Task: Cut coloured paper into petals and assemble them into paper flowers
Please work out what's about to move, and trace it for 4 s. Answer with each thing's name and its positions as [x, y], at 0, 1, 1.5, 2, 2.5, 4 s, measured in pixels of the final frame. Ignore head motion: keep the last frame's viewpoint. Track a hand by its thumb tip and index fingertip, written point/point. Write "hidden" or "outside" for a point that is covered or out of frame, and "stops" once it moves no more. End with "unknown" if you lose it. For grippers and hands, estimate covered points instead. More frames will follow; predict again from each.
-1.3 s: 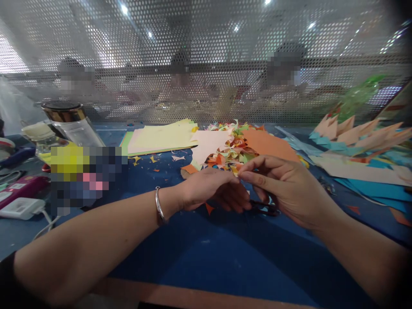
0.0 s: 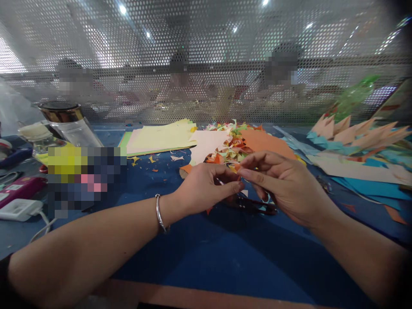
small orange paper petal: [238, 168] [228, 169] [228, 167] [231, 169] [234, 173] [245, 181]
black scissors: [260, 208] [238, 204] [272, 214] hidden hidden hidden
thin blue paintbrush: hidden hidden [245, 184] hidden hidden [269, 159]
left hand: [250, 189]/[240, 190] [233, 166]/[225, 172] [232, 164]/[224, 171] [235, 167]/[225, 172] [238, 171]/[227, 174] [266, 192]/[241, 188]
right hand: [238, 169]/[242, 169] [235, 208]/[243, 205] [244, 199]/[263, 200] [233, 192]/[245, 195] [243, 193]/[249, 196] [241, 164]/[244, 173]

